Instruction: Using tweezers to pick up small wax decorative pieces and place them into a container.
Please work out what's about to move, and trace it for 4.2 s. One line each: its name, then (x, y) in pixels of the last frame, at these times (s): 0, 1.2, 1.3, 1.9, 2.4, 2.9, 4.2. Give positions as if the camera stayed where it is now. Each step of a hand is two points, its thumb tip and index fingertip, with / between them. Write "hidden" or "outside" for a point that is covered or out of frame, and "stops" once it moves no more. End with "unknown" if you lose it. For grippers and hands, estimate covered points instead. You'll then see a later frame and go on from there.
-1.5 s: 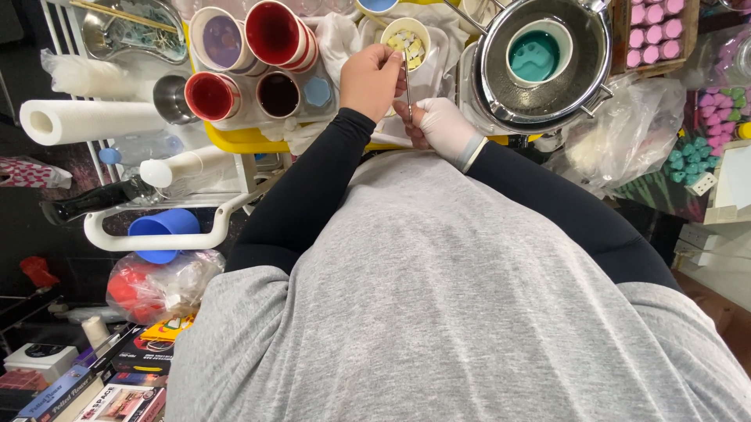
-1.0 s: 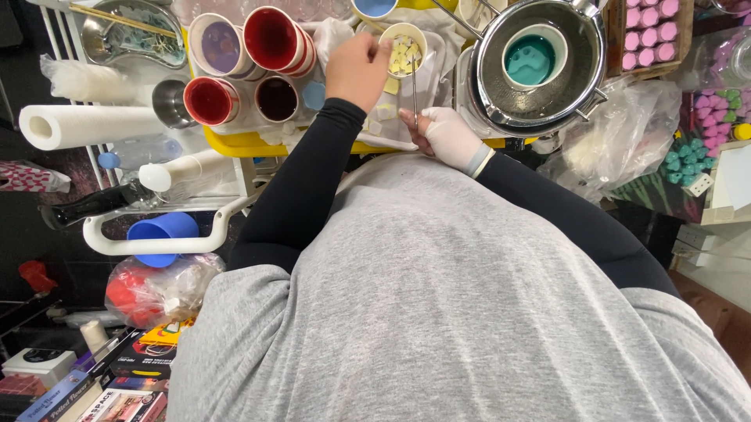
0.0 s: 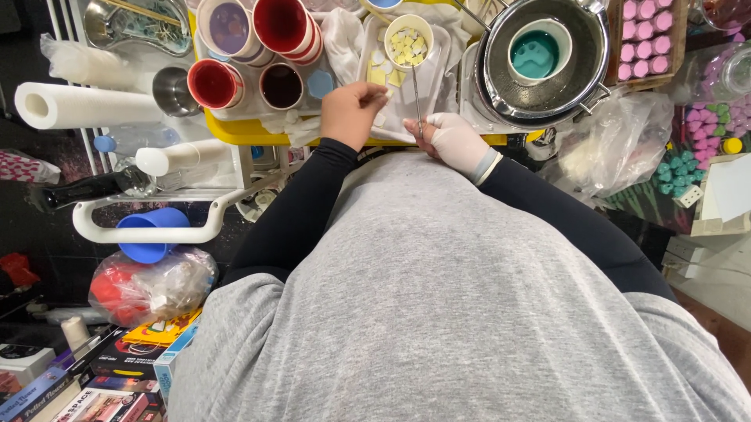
small yellow-and-white square piece: (386, 93) (405, 83) (405, 84) (405, 84) (403, 82) (403, 83) (388, 96)
left hand: (385, 98)/(384, 87) (398, 85)/(392, 94) (398, 85)/(392, 95) (398, 85)/(392, 96) (396, 84)/(391, 93) (396, 86)/(391, 93) (380, 99)/(385, 77)
right hand: (406, 122)/(423, 146) (402, 139)/(406, 148) (402, 139)/(407, 147) (403, 140)/(408, 148) (404, 140)/(406, 148) (403, 139)/(414, 154) (408, 126)/(404, 137)

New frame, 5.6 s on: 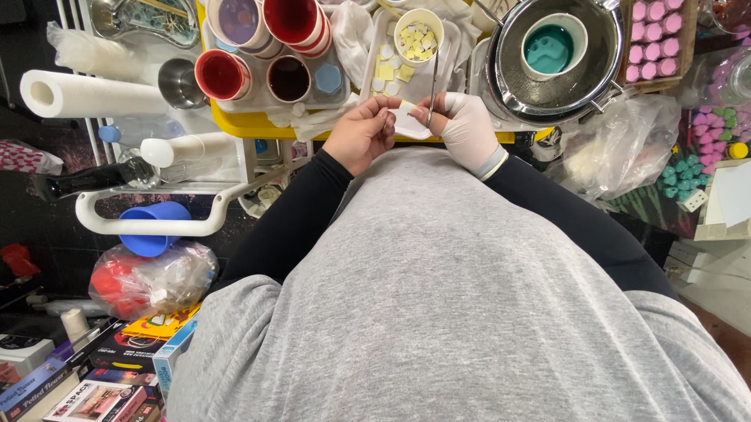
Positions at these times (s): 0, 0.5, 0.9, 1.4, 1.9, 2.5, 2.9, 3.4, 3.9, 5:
small metal scissors: (433, 88) (435, 91) (419, 102) (421, 101) (420, 98) (423, 93) (422, 93) (425, 96) (417, 97) (430, 92)
small yellow-and-white square piece: (406, 107) (394, 80) (411, 61) (419, 65) (421, 62) (417, 52) (417, 53) (413, 38) hidden (404, 110)
left hand: (387, 109)/(398, 105) (392, 84)/(390, 91) (401, 58)/(400, 72) (411, 65)/(409, 76) (412, 60)/(406, 72) (417, 53)/(409, 66) (416, 53)/(409, 64) (413, 42)/(407, 42) (375, 60)/(391, 40) (403, 110)/(388, 52)
right hand: (416, 113)/(416, 114) (418, 109)/(418, 124) (407, 129)/(414, 138) (408, 126)/(415, 136) (407, 119)/(420, 139) (412, 105)/(429, 130) (409, 106)/(429, 129) (414, 108)/(429, 132) (408, 117)/(427, 140) (419, 106)/(410, 122)

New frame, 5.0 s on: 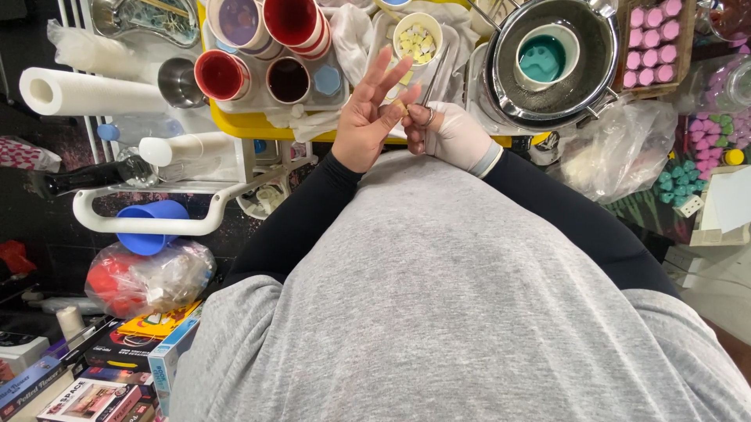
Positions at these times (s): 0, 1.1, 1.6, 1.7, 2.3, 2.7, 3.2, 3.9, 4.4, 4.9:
small metal scissors: (428, 91) (430, 89) (416, 105) (416, 104) (417, 97) (416, 98) (414, 97) (410, 78) (423, 86) (406, 108)
small yellow-and-white square piece: (401, 109) (403, 106) (402, 53) (408, 58) (418, 60) (418, 61) (416, 59) hidden hidden hidden
left hand: (401, 110)/(386, 51) (394, 103)/(395, 113) (393, 53)/(400, 62) (398, 57)/(403, 67) (407, 60)/(407, 70) (409, 61)/(407, 71) (406, 60)/(406, 69) (407, 37)/(399, 47) (393, 22)/(386, 29) (371, 94)/(359, 84)
right hand: (417, 106)/(408, 122) (412, 107)/(417, 113) (405, 135)/(410, 139) (404, 134)/(410, 139) (403, 126)/(411, 133) (402, 127)/(406, 133) (403, 124)/(405, 134) (404, 79)/(414, 110) (412, 100)/(424, 131) (399, 130)/(407, 153)

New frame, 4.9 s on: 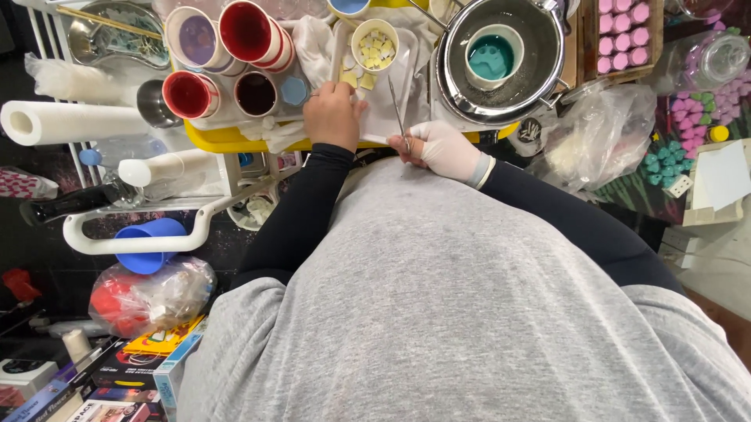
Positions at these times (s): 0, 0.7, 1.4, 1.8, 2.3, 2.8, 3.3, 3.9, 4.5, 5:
small metal scissors: (399, 117) (403, 117) (394, 113) (395, 110) (393, 111) (391, 112) (388, 111) (388, 113) (378, 115) (403, 89)
small yellow-and-white square piece: hidden (366, 90) (379, 65) (391, 74) (391, 76) (389, 77) (386, 76) (385, 81) (368, 84) (374, 97)
left hand: (364, 105)/(351, 96) (368, 95)/(361, 86) (369, 66)/(374, 75) (382, 75)/(388, 82) (381, 76)/(387, 83) (379, 76)/(384, 83) (377, 75)/(382, 82) (375, 83)/(377, 89) (371, 89)/(372, 66) (367, 92)/(371, 68)
right hand: (394, 139)/(403, 161) (396, 138)/(409, 160) (384, 137)/(397, 154) (384, 133)/(394, 149) (381, 132)/(392, 150) (377, 134)/(392, 151) (375, 134)/(390, 154) (377, 132)/(389, 152) (373, 145)/(399, 163) (384, 109)/(383, 116)

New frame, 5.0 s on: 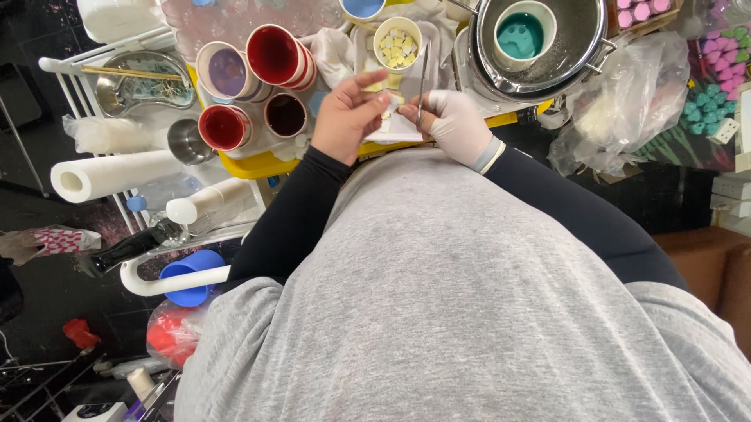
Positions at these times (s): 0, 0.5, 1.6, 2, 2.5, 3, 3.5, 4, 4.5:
small metal scissors: (421, 89) (423, 90) (407, 110) (408, 110) (407, 109) (406, 91) (416, 93) (417, 94) (396, 114)
small yellow-and-white square piece: (393, 102) (395, 108) (400, 77) (401, 78) (401, 76) (396, 55) (388, 65) (379, 75) (371, 85)
left hand: (385, 98)/(386, 74) (374, 108)/(387, 100) (387, 79)/(391, 86) (389, 78)/(391, 88) (390, 76)/(388, 87) (393, 55)/(387, 66) (391, 43)/(384, 47) (369, 84)/(384, 55) (363, 84)/(359, 66)
right hand: (405, 112)/(405, 119) (404, 111)/(405, 118) (398, 139)/(408, 147) (398, 138)/(409, 145) (399, 135)/(408, 145) (399, 102)/(422, 126) (407, 105)/(419, 125) (406, 112)/(421, 135) (393, 143)/(403, 151)

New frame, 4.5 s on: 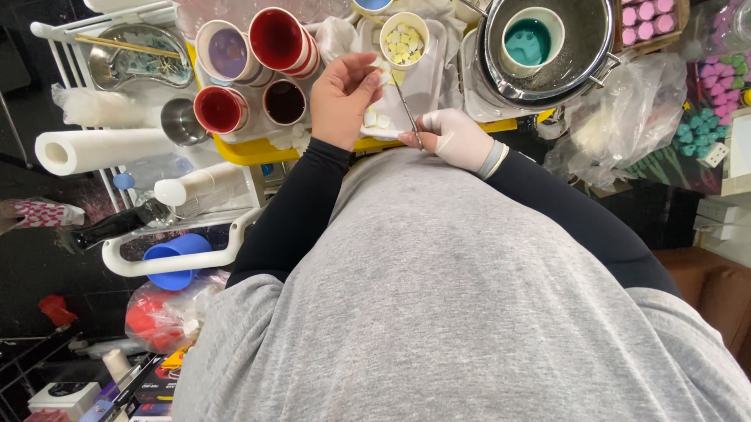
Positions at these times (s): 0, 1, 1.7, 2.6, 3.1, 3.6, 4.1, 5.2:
small metal scissors: (407, 110) (413, 111) (412, 112) (410, 98) (413, 89) (422, 90) (432, 80) (437, 93)
small yellow-and-white square piece: (384, 77) (398, 78) (401, 79) (390, 55) (396, 44) (401, 48) (405, 98) (410, 109)
left hand: (376, 76)/(373, 57) (390, 80)/(367, 25) (392, 81)/(370, 26) (389, 65)/(367, 11) (393, 51)/(387, 0) (397, 48)/(389, 3) (399, 94)/(379, 42) (403, 102)/(383, 41)
right hand: (401, 139)/(411, 148) (407, 135)/(424, 150) (406, 137)/(422, 151) (403, 117)/(428, 141) (405, 102)/(423, 119) (409, 110)/(423, 132) (415, 100)/(421, 107) (416, 109)/(423, 107)

